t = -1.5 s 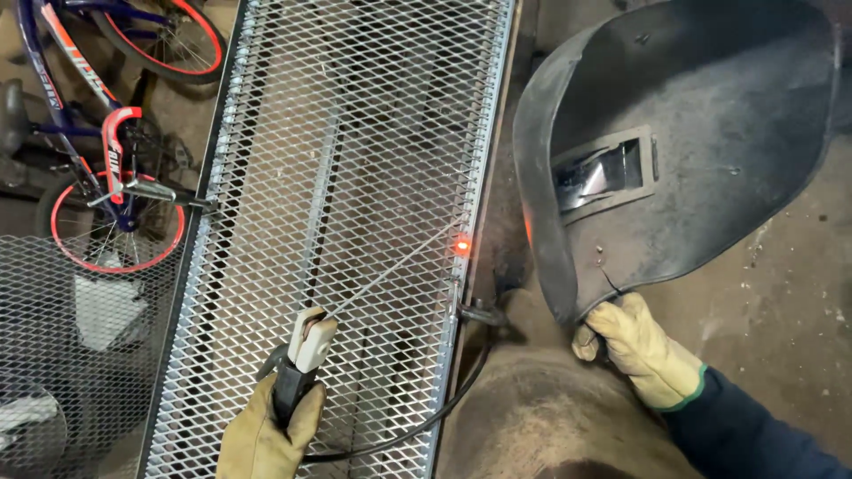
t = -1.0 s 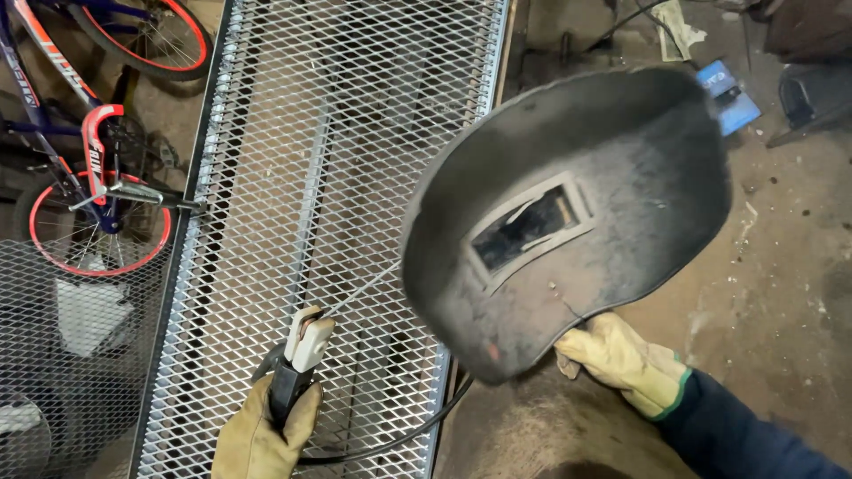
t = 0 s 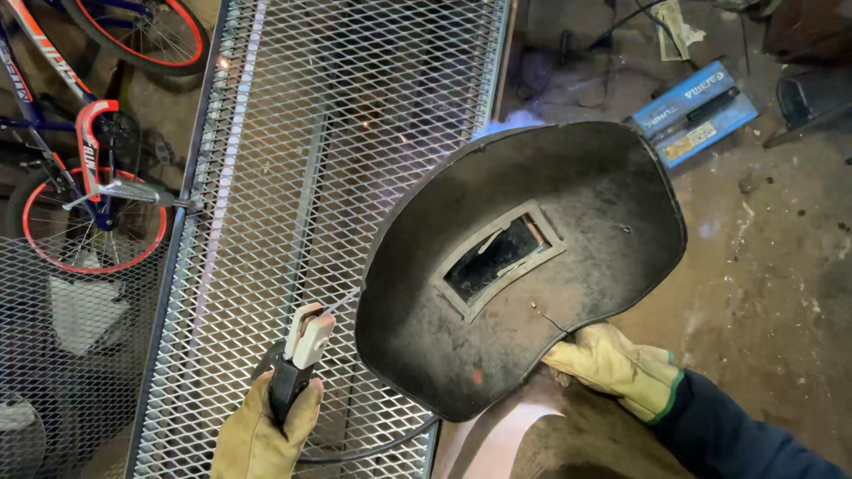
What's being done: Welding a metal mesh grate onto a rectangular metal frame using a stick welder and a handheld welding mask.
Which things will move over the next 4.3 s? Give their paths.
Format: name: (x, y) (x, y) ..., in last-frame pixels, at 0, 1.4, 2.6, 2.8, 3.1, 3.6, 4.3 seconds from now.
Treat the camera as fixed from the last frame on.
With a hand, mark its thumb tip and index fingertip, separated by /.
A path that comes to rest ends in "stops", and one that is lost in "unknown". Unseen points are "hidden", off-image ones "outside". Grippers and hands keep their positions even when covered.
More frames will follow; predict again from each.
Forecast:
black handheld welding mask: (516, 263) (641, 134) (629, 143) (632, 139) (603, 162) (509, 251) (513, 243)
black and white electrode holder with welding rod: (300, 359) hidden (307, 361) (310, 350) (309, 345) stops
right hand: (541, 348)/(531, 344) (578, 294)/(571, 313) (579, 295)/(577, 323) (580, 294)/(571, 312) (570, 304)/(562, 321) (538, 337)/(529, 333) (541, 335)/(531, 326)

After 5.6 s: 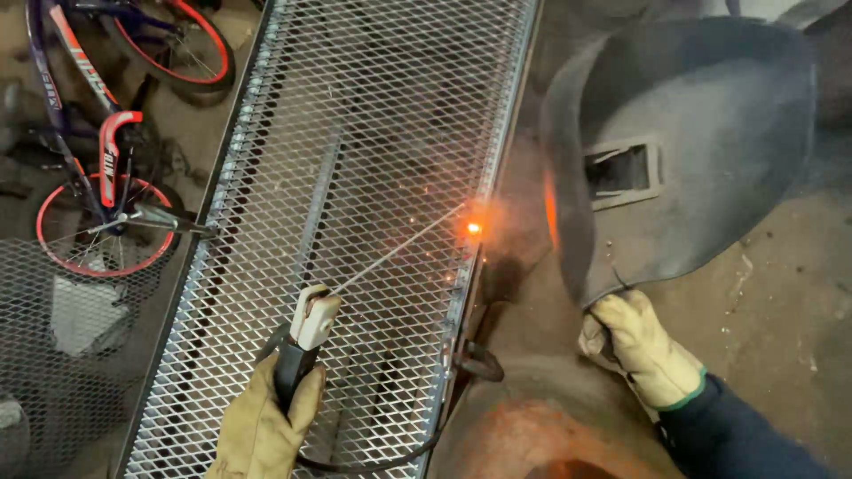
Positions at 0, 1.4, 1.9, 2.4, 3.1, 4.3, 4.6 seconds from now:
black handheld welding mask: (672, 157) (543, 235) (534, 243) (535, 243) (538, 240) (697, 153) (638, 176)
black and white electrode holder with welding rod: (302, 343) (327, 329) (325, 326) (326, 326) (329, 325) (334, 317) (337, 313)
left hand: (289, 368)/(292, 353) (303, 348)/(320, 338) (338, 360)/(316, 342) (299, 346)/(318, 337) (297, 342)/(319, 339) (339, 348)/(322, 322) (344, 345)/(331, 319)
right hand: (599, 302)/(592, 325) (555, 342)/(548, 346) (552, 347)/(544, 342) (551, 345)/(546, 348) (553, 345)/(548, 347) (601, 308)/(595, 329) (584, 321)/(574, 325)

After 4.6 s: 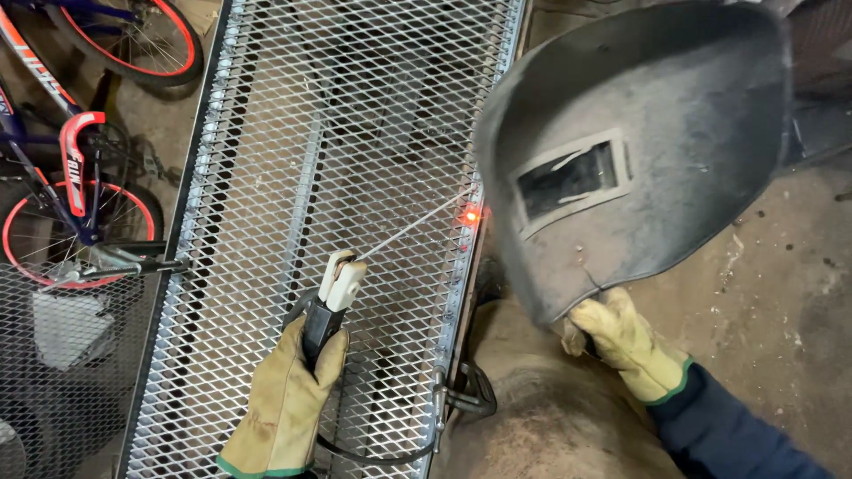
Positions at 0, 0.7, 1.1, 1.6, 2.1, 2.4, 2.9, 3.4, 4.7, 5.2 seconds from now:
black handheld welding mask: (628, 157) (539, 219) (539, 219) (539, 219) (650, 148) (713, 119) (698, 119) (585, 170) (552, 197) (618, 156)
black and white electrode holder with welding rod: (329, 307) (329, 303) (330, 300) (331, 299) (323, 304) (337, 289) (346, 282) (350, 276) (351, 271) (322, 279)
left hand: (337, 340)/(323, 314) (343, 338)/(331, 319) (347, 335)/(332, 319) (344, 332)/(327, 317) (331, 332)/(321, 312) (350, 322)/(325, 296) (364, 315)/(344, 286) (358, 309)/(345, 281) (359, 304)/(348, 287) (346, 316)/(328, 304)
right hand: (578, 305)/(568, 310) (549, 332)/(545, 333) (552, 332)/(543, 326) (551, 331)/(542, 316) (584, 300)/(575, 310) (613, 258)/(605, 293) (604, 272)/(615, 289) (564, 309)/(558, 320) (551, 319)/(542, 311) (573, 300)/(561, 302)

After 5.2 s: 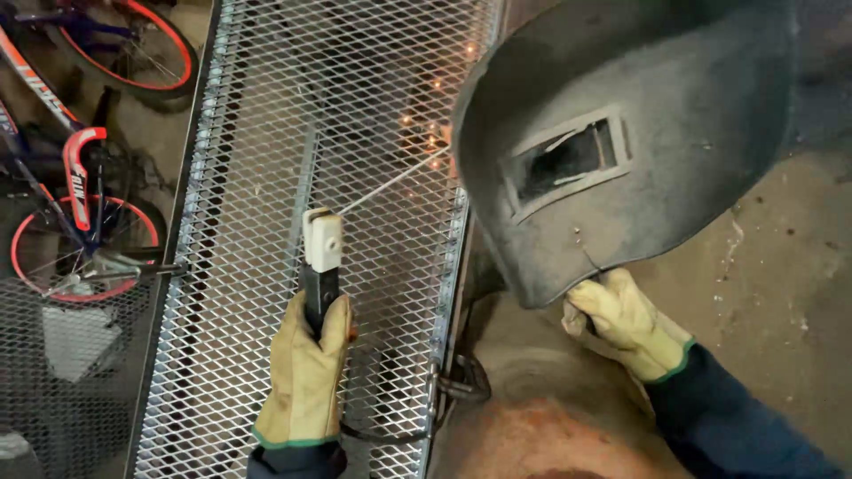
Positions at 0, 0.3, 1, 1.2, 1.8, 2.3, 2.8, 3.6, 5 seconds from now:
black handheld welding mask: (619, 144) (679, 119) (636, 99) (643, 119) (678, 134) (667, 125) (652, 133) (517, 251) (697, 98)
black and white electrode holder with welding rod: (321, 269) (277, 387) (295, 436) (267, 391) (295, 355) (315, 343) (320, 325) (317, 317) (294, 314)
left hand: (345, 305)/(327, 294) (317, 409)/(324, 389) (335, 450)/(343, 415) (305, 420)/(316, 392) (322, 392)/(300, 383) (313, 378)/(312, 356) (283, 356)/(311, 340) (284, 349)/(306, 337) (312, 352)/(314, 343)
right hand: (573, 289)/(561, 292) (596, 262)/(587, 276) (607, 257)/(606, 278) (603, 262)/(595, 273) (598, 289)/(588, 308) (591, 293)/(584, 309) (597, 287)/(583, 285) (560, 329)/(543, 307) (603, 274)/(591, 267)

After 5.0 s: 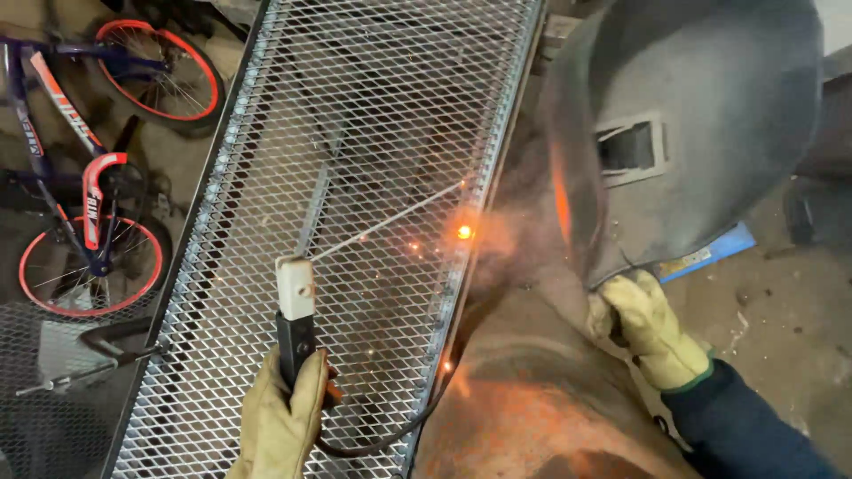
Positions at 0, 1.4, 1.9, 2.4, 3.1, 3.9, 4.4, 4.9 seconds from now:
black handheld welding mask: (679, 140) (628, 166) (517, 246) (523, 245) (522, 243) (728, 134) (697, 157) (552, 233)
black and white electrode holder with welding rod: (297, 322) (337, 308) (341, 294) (341, 292) (344, 289) (359, 279) (367, 270) (360, 266)
left hand: (311, 360)/(313, 353) (306, 335)/(331, 328) (343, 335)/(343, 314) (321, 323)/(338, 311) (344, 331)/(344, 312) (328, 306)/(354, 296) (377, 310)/(361, 286) (339, 293)/(361, 284)
right hand: (594, 298)/(583, 291) (592, 318)/(586, 329) (551, 335)/(549, 341) (553, 340)/(550, 341) (553, 336)/(547, 335) (607, 291)/(604, 306) (607, 310)/(601, 315) (560, 331)/(565, 350)

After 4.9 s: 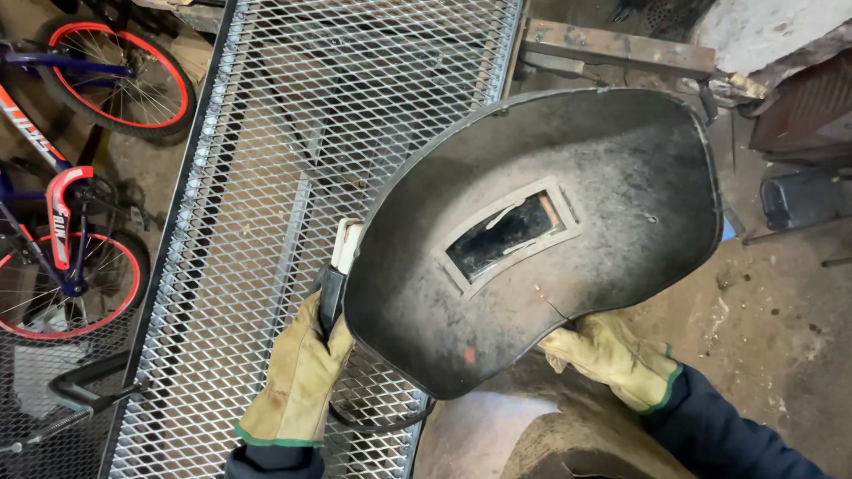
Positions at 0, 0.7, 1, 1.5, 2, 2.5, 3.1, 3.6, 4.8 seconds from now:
black handheld welding mask: (530, 236) (528, 240) (527, 242) (531, 230) (647, 131) (651, 139) (667, 152) (665, 154) (521, 243)
black and white electrode holder with welding rod: (337, 275) (340, 278) (340, 277) (340, 275) (246, 310) (263, 301) (336, 307) (342, 295) (341, 281)
left hand: (315, 305)/(338, 294) (321, 306)/(346, 298) (321, 304)/(344, 293) (314, 303)/(341, 292) (281, 343)/(284, 326) (300, 348)/(294, 344) (330, 342)/(330, 320) (312, 326)/(334, 312) (331, 318)/(348, 301)
right hand: (541, 335)/(547, 354) (542, 339)/(539, 338) (546, 339)/(543, 344) (546, 338)/(544, 342) (574, 297)/(569, 309) (577, 314)/(568, 320) (585, 317)/(578, 333) (587, 317)/(581, 331) (539, 347)/(535, 349)

